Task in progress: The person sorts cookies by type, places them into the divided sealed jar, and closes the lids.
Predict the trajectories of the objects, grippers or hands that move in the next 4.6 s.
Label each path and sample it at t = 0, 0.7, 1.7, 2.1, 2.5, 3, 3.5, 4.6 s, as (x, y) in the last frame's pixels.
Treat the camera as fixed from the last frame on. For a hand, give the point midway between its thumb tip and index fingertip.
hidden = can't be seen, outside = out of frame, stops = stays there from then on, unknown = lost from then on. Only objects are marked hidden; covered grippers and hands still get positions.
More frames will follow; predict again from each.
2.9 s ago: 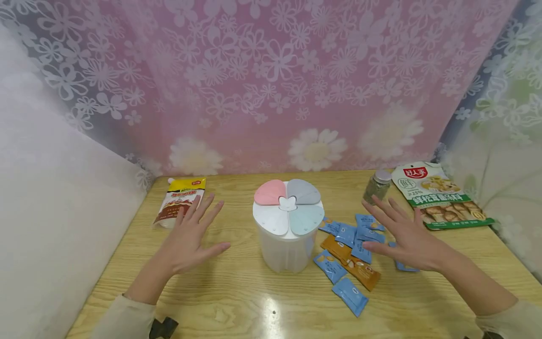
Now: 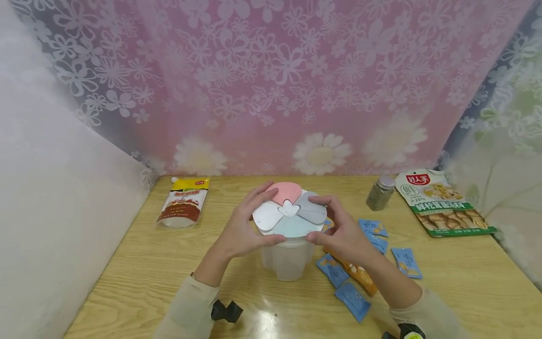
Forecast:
orange cookie packet: (339, 258) (339, 258) (339, 258) (339, 258) (339, 258) (341, 250) (344, 252) (350, 233)
left hand: (288, 212) (281, 199) stops
right hand: (313, 215) (334, 216) (347, 246) (346, 249) (345, 249) (342, 251) (346, 251) (354, 224)

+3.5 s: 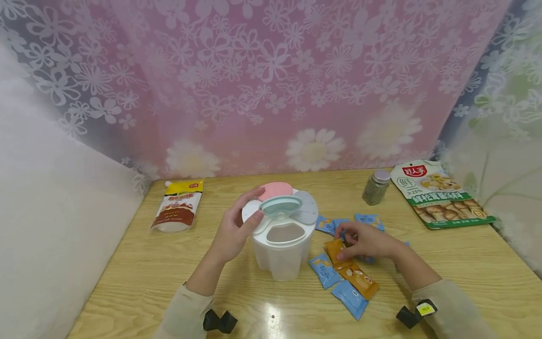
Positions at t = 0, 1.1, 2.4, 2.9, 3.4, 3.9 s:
orange cookie packet: (337, 251) (340, 232) (281, 221) hidden hidden hidden
right hand: (342, 249) (347, 221) (301, 215) (304, 223) (331, 227) (356, 246)

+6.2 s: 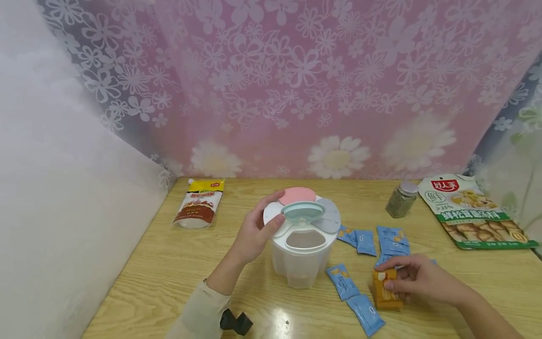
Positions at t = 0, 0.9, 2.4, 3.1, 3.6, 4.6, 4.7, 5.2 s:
orange cookie packet: (388, 288) (379, 257) hidden hidden hidden hidden hidden hidden
left hand: (290, 204) (290, 204) (290, 204) (295, 218) (295, 223) (283, 209) (285, 211) (294, 217)
right hand: (389, 276) (385, 244) (330, 219) (322, 211) (318, 214) (320, 220) stops

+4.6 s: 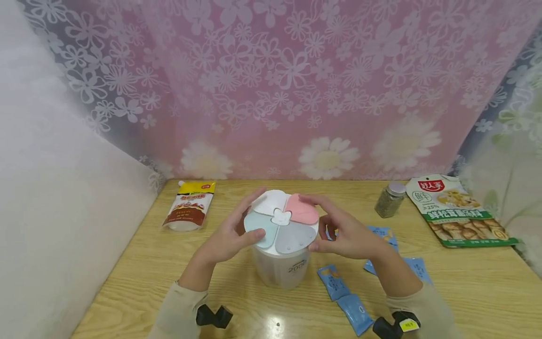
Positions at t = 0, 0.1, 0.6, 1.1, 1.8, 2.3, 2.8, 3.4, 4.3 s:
left hand: (273, 211) (276, 212) (284, 219) (282, 213) (278, 206) stops
right hand: (310, 221) (313, 221) (311, 221) (308, 216) (320, 215) (341, 219) (344, 251) (342, 268) (342, 268)

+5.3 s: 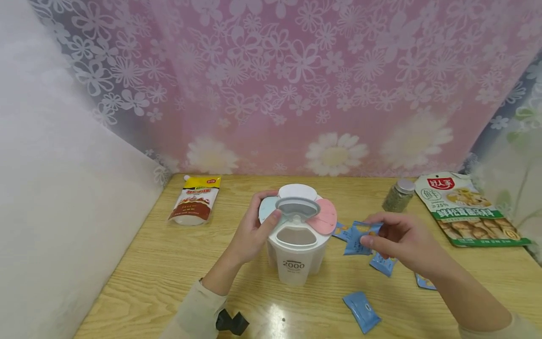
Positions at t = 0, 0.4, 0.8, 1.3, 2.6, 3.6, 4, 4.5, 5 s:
blue cookie packet: (362, 238) (340, 220) (304, 222) (298, 234) hidden hidden hidden hidden hidden
blue cookie packet: (362, 312) (362, 312) (362, 312) (362, 312) (362, 312) (357, 303) (355, 293) (359, 280) (358, 260)
right hand: (369, 235) (349, 218) (314, 222) (311, 229) (364, 280) (363, 295) (363, 291) (369, 279) (371, 261)

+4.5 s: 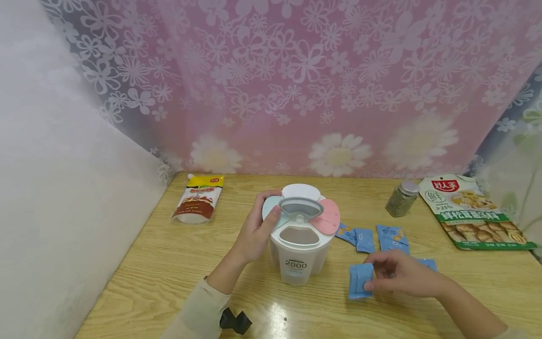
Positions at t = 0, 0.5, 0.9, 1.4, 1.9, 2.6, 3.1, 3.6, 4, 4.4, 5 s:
blue cookie packet: (362, 281) (361, 260) (345, 236) (314, 221) (295, 235) hidden hidden hidden hidden hidden hidden
right hand: (372, 280) (375, 262) (358, 239) (328, 225) (319, 232) (352, 220) (357, 219) (344, 227) (350, 228) (349, 227) (357, 226)

